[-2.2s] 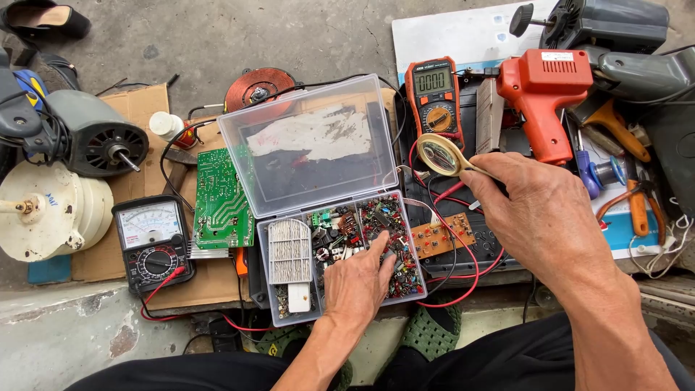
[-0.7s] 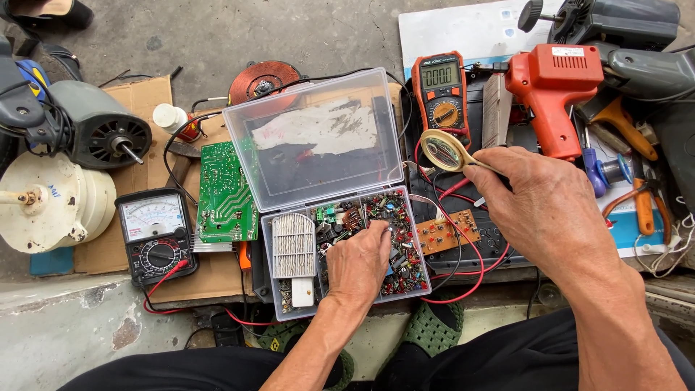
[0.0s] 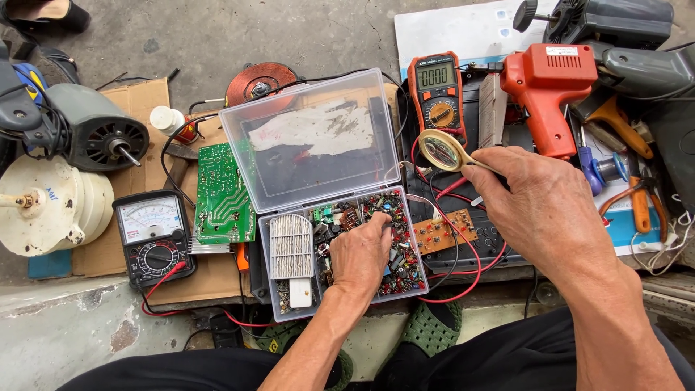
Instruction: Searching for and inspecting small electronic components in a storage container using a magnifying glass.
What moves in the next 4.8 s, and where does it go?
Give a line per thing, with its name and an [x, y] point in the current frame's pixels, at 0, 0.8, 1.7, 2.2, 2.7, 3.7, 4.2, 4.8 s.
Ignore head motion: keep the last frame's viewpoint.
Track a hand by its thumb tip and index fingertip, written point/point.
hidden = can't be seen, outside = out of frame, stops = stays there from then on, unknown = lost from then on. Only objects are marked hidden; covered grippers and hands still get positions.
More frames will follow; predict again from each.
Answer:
magnifying glass: [448, 153] [448, 155] [450, 156] [450, 156] [450, 157] [453, 159] [467, 191] [418, 282]
tiny electronic component: hidden hidden hidden hidden hidden [375, 235] [383, 238] [367, 261]
left hand: [386, 229]/[386, 222] [389, 230]/[384, 229] [388, 231]/[382, 229] [390, 230]/[387, 224] [385, 232]/[383, 231] [385, 233]/[382, 233] [375, 244]/[381, 231] [358, 268]/[372, 256]
right hand: [472, 169]/[482, 179] [471, 172]/[492, 190] [473, 173]/[484, 181] [473, 174]/[488, 186] [473, 174]/[492, 190] [474, 174]/[493, 191] [485, 214]/[479, 210] [425, 306]/[412, 295]

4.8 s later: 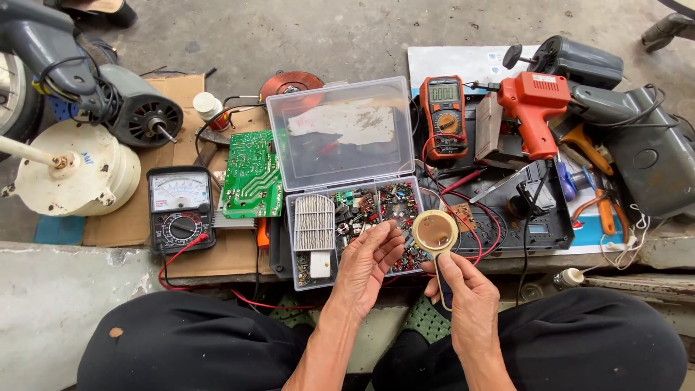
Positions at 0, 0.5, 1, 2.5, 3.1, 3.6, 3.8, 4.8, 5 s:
magnifying glass: [437, 240] [439, 240] [436, 240] [433, 241] [430, 241] [422, 244] [423, 241] [392, 256] [392, 257]
tiny electronic component: [392, 224] [394, 230] [398, 235] [394, 235] [392, 237] [390, 236] [389, 236] [390, 250] [390, 250]
left hand: [386, 227]/[395, 222] [386, 235]/[396, 228] [399, 244]/[399, 229] [390, 239]/[397, 232] [388, 238]/[395, 234] [385, 241]/[391, 234] [384, 241]/[391, 232] [392, 244]/[388, 235] [392, 245]/[388, 236]
right hand: [443, 257]/[430, 253] [446, 256]/[433, 255] [442, 255]/[430, 255] [438, 258]/[426, 254] [436, 257]/[425, 255] [427, 260]/[412, 258] [425, 260]/[413, 256] [400, 278]/[394, 264] [401, 277]/[394, 264]

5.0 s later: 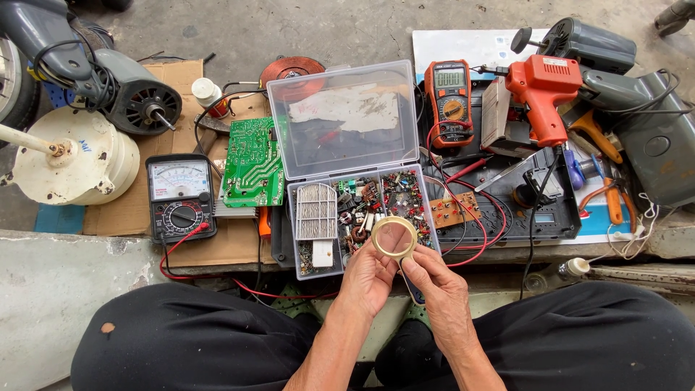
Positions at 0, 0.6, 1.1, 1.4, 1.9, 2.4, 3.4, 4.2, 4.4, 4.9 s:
magnifying glass: [396, 244] [396, 244] [397, 244] [451, 229] [470, 222] [468, 214] [462, 215] stops
left hand: [397, 232]/[392, 224] [395, 236]/[390, 225] [395, 238]/[389, 224] [397, 235]/[396, 226] [407, 226]/[413, 220] [406, 201]/[401, 201] [412, 201]/[408, 201] [406, 203]/[401, 203] [409, 202]/[404, 203] [403, 198]/[406, 205]
right hand: [406, 265]/[399, 252] [405, 265]/[399, 252] [406, 265]/[399, 251] [454, 249]/[446, 239] [473, 237]/[459, 230] [472, 227]/[457, 227] [467, 228]/[453, 227] stops

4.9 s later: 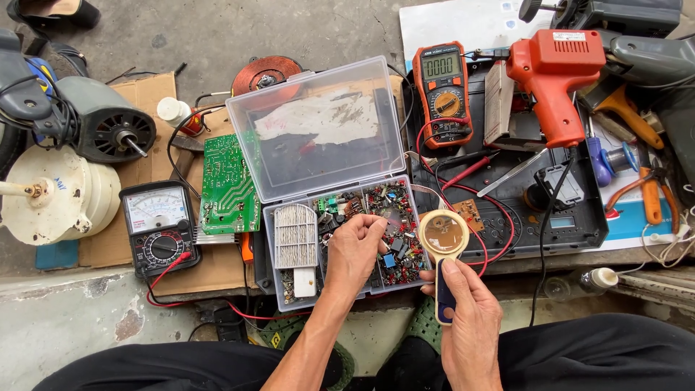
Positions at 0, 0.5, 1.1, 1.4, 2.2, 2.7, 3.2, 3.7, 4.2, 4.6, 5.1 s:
magnifying glass: [444, 243] [438, 245] [438, 250] [438, 250] [396, 255] stops
tiny electronic component: [386, 220] [389, 227] [394, 230] [401, 235] [386, 238] stops
left hand: [383, 222]/[389, 227] [385, 224]/[387, 230] [394, 235]/[388, 221] [395, 238]/[390, 213] [395, 237]/[389, 216] [389, 234]/[388, 217] stops
right hand: [447, 262]/[437, 257] [443, 265]/[432, 257] [442, 269]/[429, 263] [441, 269]/[428, 262] [403, 279]/[391, 266] [400, 279]/[390, 263] [399, 280]/[395, 262] [397, 279]/[392, 264] [397, 278]/[391, 261] [399, 278]/[396, 260] [397, 278]/[390, 266]

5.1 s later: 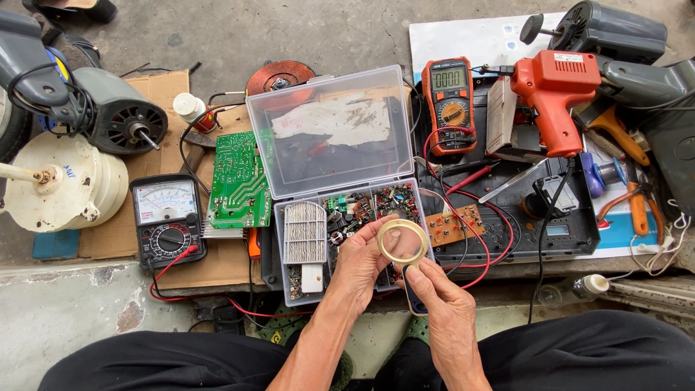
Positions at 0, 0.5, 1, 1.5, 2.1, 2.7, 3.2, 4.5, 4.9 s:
magnifying glass: [405, 250] [405, 249] [405, 250] [406, 250] [444, 240] [621, 199] [586, 191] [537, 186] [536, 187]
left hand: [397, 231]/[397, 218] [397, 230]/[397, 218] [396, 230]/[396, 219] [398, 230]/[398, 219] [397, 236]/[400, 224] [387, 228]/[392, 206] [398, 234]/[397, 214] [420, 258]/[391, 226] [405, 249]/[391, 225]
right hand: [409, 272]/[400, 261] [409, 273]/[401, 259] [409, 273]/[401, 259] [409, 272]/[402, 257] [447, 264]/[438, 255] [641, 229]/[610, 225] [606, 225]/[568, 232] [558, 211]/[529, 215] [557, 215]/[528, 218]

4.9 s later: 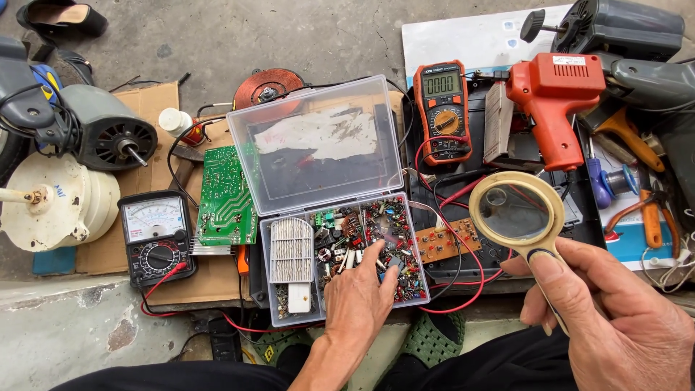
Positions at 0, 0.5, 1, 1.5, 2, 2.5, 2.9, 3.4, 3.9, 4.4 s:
magnifying glass: [520, 220] [519, 221] [518, 220] [521, 221] [534, 230] [523, 277] [486, 288] [456, 293] [436, 291] [383, 305]
tiny electronic component: hidden hidden hidden hidden hidden hidden [393, 241] [396, 257] [387, 284] [375, 291]
left hand: [393, 269]/[379, 243] [375, 257]/[375, 238] [371, 249]/[376, 238] [380, 240]/[380, 231] [373, 237]/[376, 238] [387, 245]/[386, 245] [385, 249]/[391, 240] [395, 264]/[398, 254] [385, 297]/[390, 270] [379, 290]/[388, 273]
right hand: [543, 254]/[512, 254] [544, 254]/[523, 247] [543, 253]/[521, 248] [544, 253]/[531, 238] [553, 265]/[526, 263] [539, 312]/[511, 304] [493, 314]/[466, 312] [464, 319]/[445, 305] [440, 314]/[425, 306] [390, 331]/[377, 305]

